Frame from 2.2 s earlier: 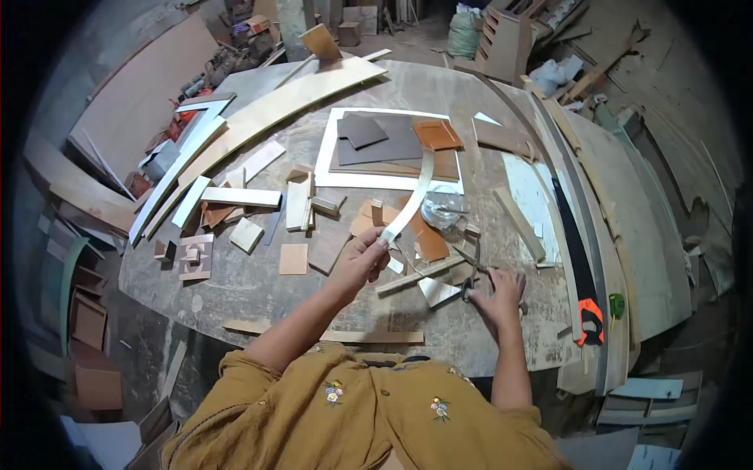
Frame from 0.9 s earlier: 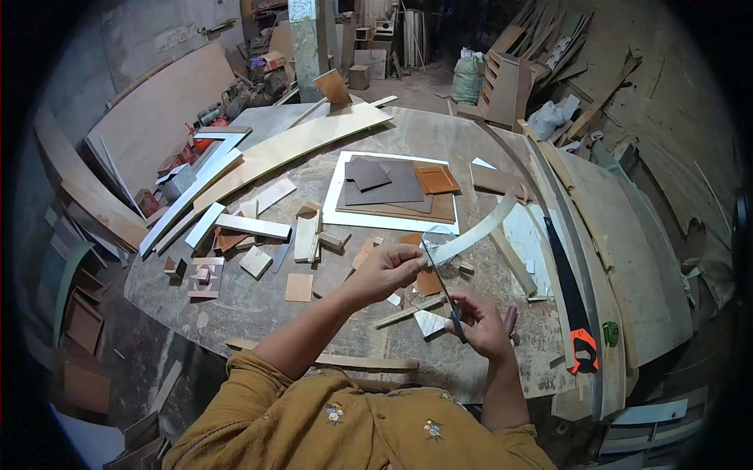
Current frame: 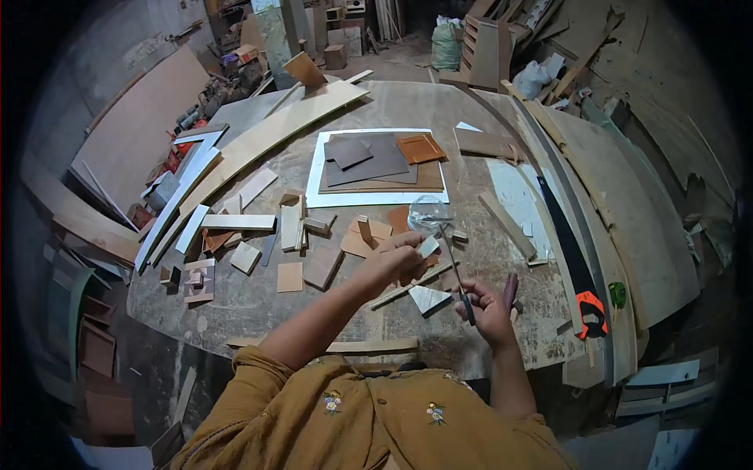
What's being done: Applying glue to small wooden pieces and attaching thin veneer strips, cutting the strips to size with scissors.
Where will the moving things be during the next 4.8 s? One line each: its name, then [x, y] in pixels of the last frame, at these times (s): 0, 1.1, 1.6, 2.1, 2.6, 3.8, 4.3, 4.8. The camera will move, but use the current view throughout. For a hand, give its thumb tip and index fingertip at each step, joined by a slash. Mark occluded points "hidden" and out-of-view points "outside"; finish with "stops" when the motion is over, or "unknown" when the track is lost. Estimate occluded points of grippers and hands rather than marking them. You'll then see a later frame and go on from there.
black-handled scissors: [460, 282] [496, 278] stops
short veneer piece: [427, 247] [440, 266] [432, 266] [434, 272] [431, 263] [422, 264] [423, 272] [419, 293]
left hand: [418, 256]/[429, 254] [431, 273]/[433, 267] [426, 270]/[427, 276] [430, 274]/[432, 281] [428, 273]/[431, 271] [411, 267]/[413, 259] [408, 275]/[410, 267] [404, 292]/[404, 286]
right hand: [455, 308]/[456, 289] [474, 271]/[475, 260] [436, 273]/[437, 269] [447, 284]/[443, 275] [440, 265]/[439, 264] [450, 254]/[443, 258] [439, 270]/[439, 274] [438, 294]/[435, 295]

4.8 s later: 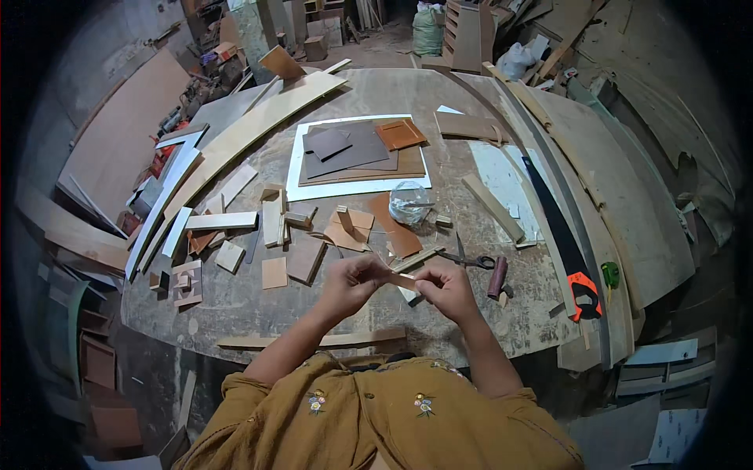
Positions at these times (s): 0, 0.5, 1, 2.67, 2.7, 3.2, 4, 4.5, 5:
long veneer strip: [322, 237] [322, 237] [322, 237] [322, 237] [322, 237] [322, 237] [383, 265] [387, 269] [385, 263]
short veneer piece: [402, 281] [413, 275] [396, 268] [389, 278] [391, 278] [415, 292] stops
left hand: [387, 281]/[386, 275] [385, 274]/[383, 271] [377, 267]/[377, 262] [372, 279]/[377, 277] [374, 281]/[378, 279] [350, 262]/[340, 257] [364, 293]/[366, 294] [368, 296]/[369, 297] [358, 288]/[362, 283]
right hand: [421, 282]/[419, 282] [444, 268]/[439, 269] [421, 264]/[409, 263] [410, 270]/[406, 274] [412, 270]/[408, 275] [447, 270]/[443, 259] [392, 250]/[386, 244] [405, 240]/[405, 248] [399, 247]/[406, 226]

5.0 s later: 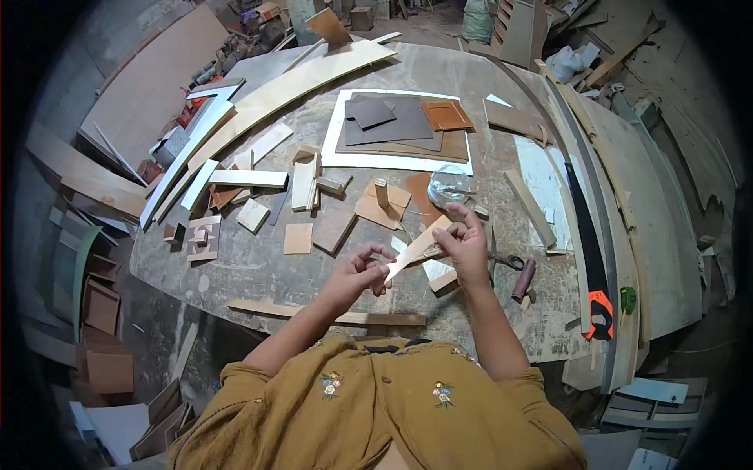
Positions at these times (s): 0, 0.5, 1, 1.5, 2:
long veneer strip: [418, 247] [390, 262] [422, 176] [392, 175] [396, 173]
left hand: [387, 269]/[391, 264] [383, 251]/[390, 251] [359, 211]/[362, 205] [370, 198]/[367, 185] [378, 205]/[377, 183]
right hand: [436, 232]/[445, 212] [408, 256]/[401, 244] [423, 166]/[422, 160] [399, 169]/[396, 160] [396, 173]/[399, 171]

